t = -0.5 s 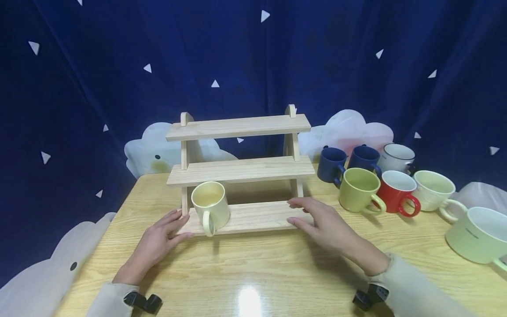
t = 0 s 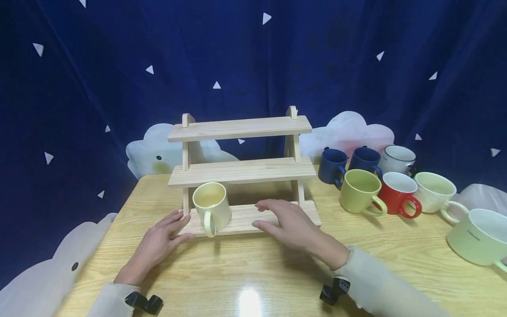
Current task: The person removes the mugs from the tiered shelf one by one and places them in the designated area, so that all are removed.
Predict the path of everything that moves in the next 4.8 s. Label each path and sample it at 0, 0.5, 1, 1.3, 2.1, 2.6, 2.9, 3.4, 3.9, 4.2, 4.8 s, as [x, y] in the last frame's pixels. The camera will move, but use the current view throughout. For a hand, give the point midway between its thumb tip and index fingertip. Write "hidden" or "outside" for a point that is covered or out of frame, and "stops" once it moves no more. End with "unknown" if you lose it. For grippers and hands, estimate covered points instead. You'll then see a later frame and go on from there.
pale yellow mug: [212, 207] [212, 207] [212, 207] [211, 206] [215, 203] [218, 203] [217, 204] [225, 208] [237, 212] [245, 214] [261, 215]
right hand: [257, 214] [230, 220] [213, 226] [213, 225] [229, 216] [236, 211] [235, 209] [246, 210] [258, 212] [268, 214] [285, 214]

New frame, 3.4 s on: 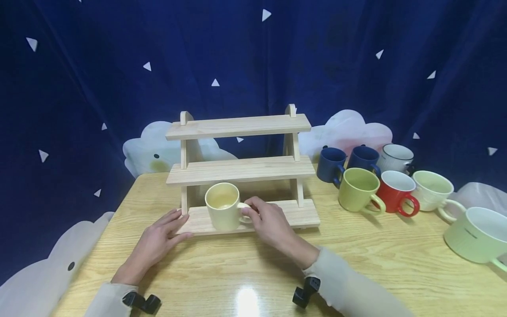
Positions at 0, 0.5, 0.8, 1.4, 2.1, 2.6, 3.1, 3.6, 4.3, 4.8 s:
pale yellow mug: [223, 207] [236, 210] [244, 213] [260, 214] [282, 212] [298, 212] [321, 212] [349, 213] [395, 222] [427, 229]
right hand: [245, 209] [258, 211] [267, 212] [284, 213] [306, 213] [323, 213] [348, 215] [379, 220] [425, 235] [461, 244]

